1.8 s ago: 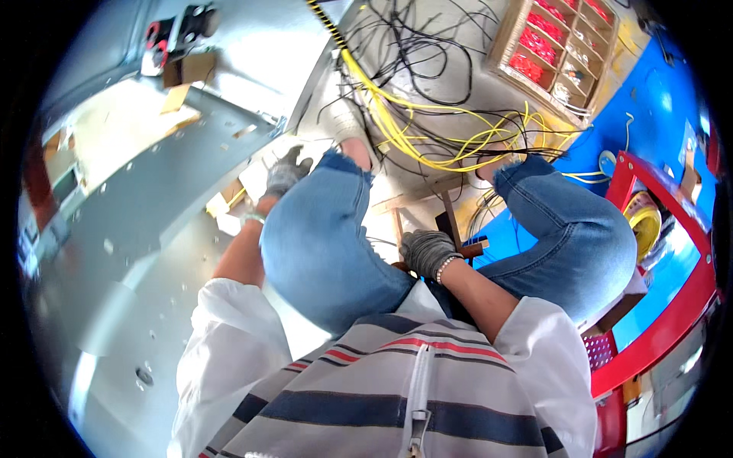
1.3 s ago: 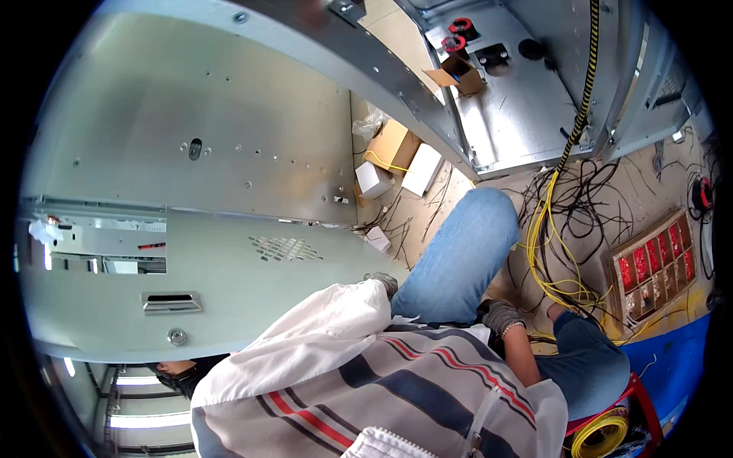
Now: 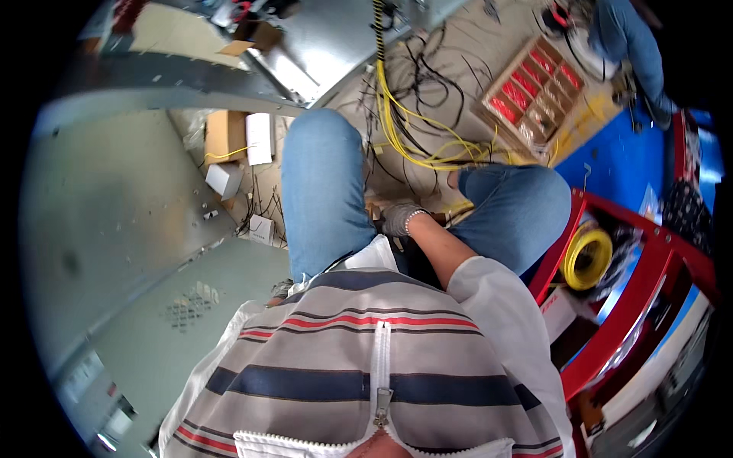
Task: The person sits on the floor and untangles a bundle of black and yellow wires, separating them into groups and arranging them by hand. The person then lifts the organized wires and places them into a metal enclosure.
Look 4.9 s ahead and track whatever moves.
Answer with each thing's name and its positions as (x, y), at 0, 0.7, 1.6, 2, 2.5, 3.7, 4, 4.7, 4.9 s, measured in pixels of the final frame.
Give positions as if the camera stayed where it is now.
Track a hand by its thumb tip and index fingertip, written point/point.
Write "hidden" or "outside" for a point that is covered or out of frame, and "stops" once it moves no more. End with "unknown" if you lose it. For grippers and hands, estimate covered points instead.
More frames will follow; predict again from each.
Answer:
black and yellow wire bundle: (384, 92) (384, 92) (384, 92) (381, 96) (380, 153) (420, 193) (438, 163) (450, 161) (455, 160)
small wooden stool: (387, 215) (393, 234) (409, 249) stops
left hand: (300, 282)/(296, 280) (303, 236)/(300, 237) (367, 69)/(362, 69) (385, 78)/(380, 77) (375, 142)/(382, 139) (410, 183)/(414, 176) (436, 143)/(431, 145) (446, 146)/(441, 146) (452, 146)/(446, 145)
right hand: (380, 227)/(386, 222) (384, 271)/(389, 276) (412, 137)/(413, 137) (404, 118)/(410, 109) (388, 155)/(391, 149) (409, 209)/(415, 194) (453, 208)/(459, 194) (439, 179)/(455, 174) (447, 179)/(462, 179)

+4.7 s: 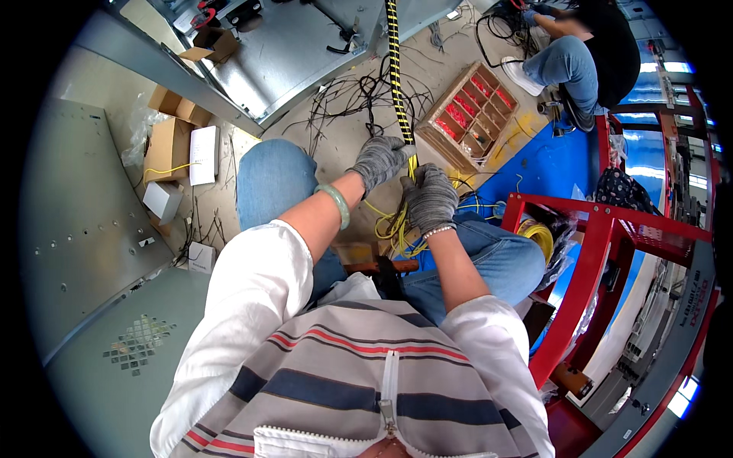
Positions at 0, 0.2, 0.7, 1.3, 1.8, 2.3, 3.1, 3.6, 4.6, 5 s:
black and yellow wire bundle: (412, 167) (416, 166) (419, 170) (412, 147) (411, 146) (416, 152) (425, 155) (429, 154) (399, 142) (365, 129)
left hand: (413, 151)/(404, 153) (419, 151)/(410, 152) (423, 152)/(415, 154) (414, 124)/(401, 130) (413, 126)/(401, 133) (418, 133)/(409, 134) (418, 145)/(417, 139) (416, 154)/(419, 140) (392, 132)/(393, 124) (348, 122)/(346, 115)
right hand: (406, 182)/(420, 178) (414, 182)/(426, 182) (421, 185)/(434, 181) (428, 165)/(431, 165) (410, 166)/(424, 165) (420, 176)/(429, 181) (422, 178)/(431, 176) (430, 173)/(441, 173) (414, 195)/(413, 193) (469, 189)/(468, 191)

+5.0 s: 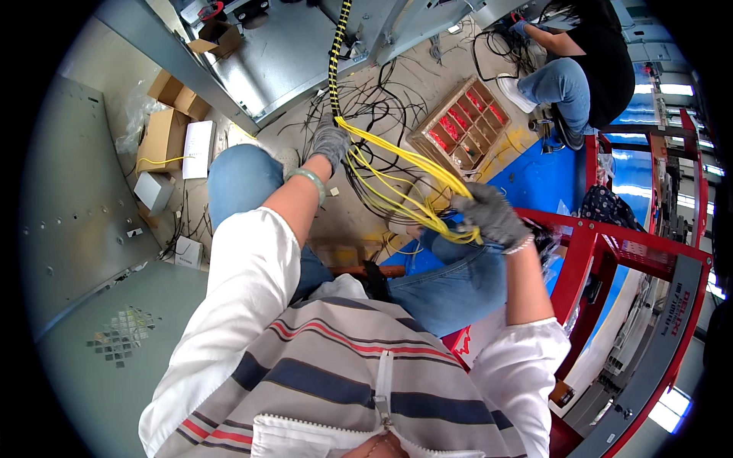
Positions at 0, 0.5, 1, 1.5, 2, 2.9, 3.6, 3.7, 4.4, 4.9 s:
black and yellow wire bundle: (361, 135) (365, 141) (375, 151) (373, 134) (367, 137) (362, 159) (369, 169) (373, 172) (357, 176) (353, 174)
left hand: (342, 127)/(341, 120) (341, 135)/(343, 128) (361, 154)/(354, 137) (350, 134)/(336, 117) (344, 138)/(334, 122) (357, 147)/(353, 148) (374, 151)/(375, 153) (375, 160)/(374, 156) (375, 167)/(374, 167) (364, 167)/(365, 168)
right hand: (458, 198)/(456, 200) (535, 174)/(530, 183) (563, 158)/(553, 168) (613, 207)/(609, 210) (669, 250)/(662, 246) (536, 280)/(535, 279) (380, 213)/(381, 203) (402, 187)/(401, 187) (393, 205)/(394, 195) (399, 196)/(402, 188)

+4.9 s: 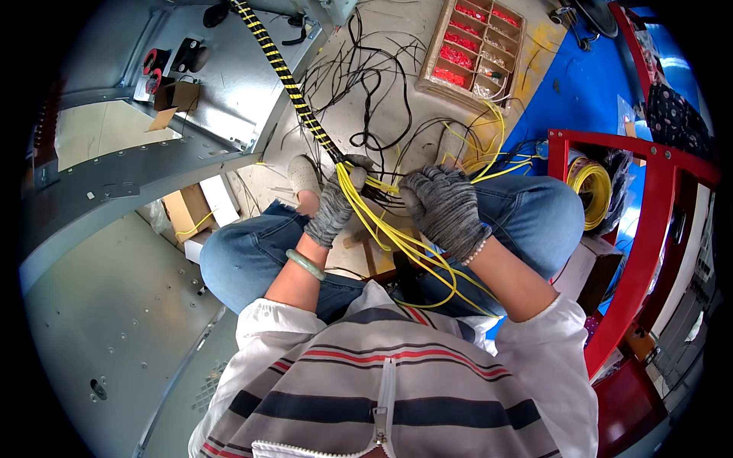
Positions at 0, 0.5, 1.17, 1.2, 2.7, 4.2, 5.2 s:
black and yellow wire bundle: (348, 185) (351, 183) (364, 165) (364, 164) (301, 174) (336, 173) (373, 163)
left hand: (359, 169)/(366, 164) (368, 171)/(371, 166) (373, 164)/(366, 152) (372, 164)/(365, 153) (300, 134)/(296, 128) (341, 160)/(336, 153) (364, 178)/(356, 163)
right hand: (409, 194)/(410, 181) (399, 189)/(406, 178) (381, 202)/(392, 176) (382, 201)/(393, 175) unknown

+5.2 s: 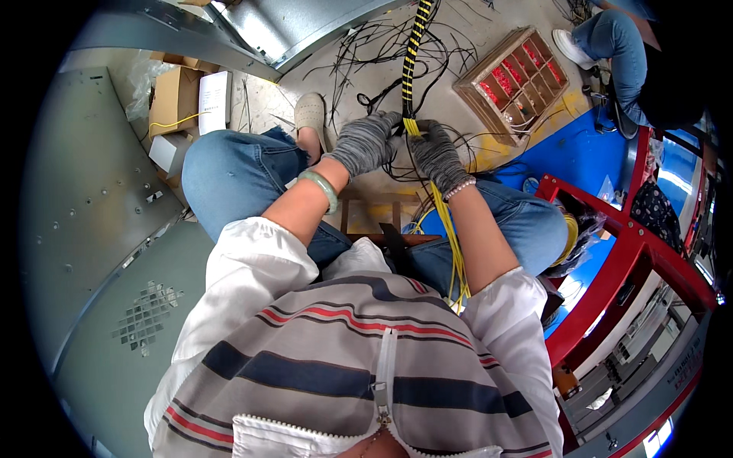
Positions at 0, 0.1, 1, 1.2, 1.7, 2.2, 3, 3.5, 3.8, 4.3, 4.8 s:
black and yellow wire bundle: (411, 127) (410, 124) (406, 119) (410, 118) (418, 117) (424, 107) (425, 113) (429, 131) (415, 127) (414, 125) (411, 131)
left hand: (396, 136)/(393, 120) (393, 134)/(391, 123) (391, 119)/(392, 113) (393, 114)/(394, 107) (417, 127)/(410, 118) (362, 117)/(360, 107) (430, 107)/(423, 107) (422, 106)/(419, 105) (418, 110)/(413, 110) (416, 110)/(413, 109) (411, 117)/(408, 114)
right hand: (403, 138)/(411, 128) (408, 132)/(416, 123) (410, 123)/(409, 119) (414, 122)/(413, 117) (423, 117)/(420, 117) (431, 108)/(429, 107) (434, 115)/(430, 109) (457, 300)/(442, 296) (464, 301)/(473, 293) (603, 240)/(607, 234) (429, 139)/(428, 129)

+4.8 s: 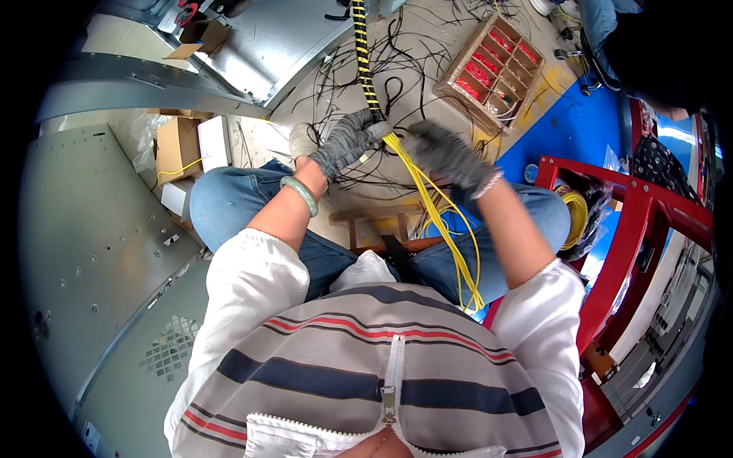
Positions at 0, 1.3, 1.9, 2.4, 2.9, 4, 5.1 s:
black and yellow wire bundle: (392, 141) (403, 134) (411, 131) (406, 134) (411, 135) (409, 139) (399, 155)
left hand: (388, 128)/(386, 126) (398, 141)/(399, 126) (390, 139)/(388, 126) (400, 142)/(402, 137) (397, 142)/(406, 143) (406, 145)/(408, 142) (391, 151)/(381, 140)

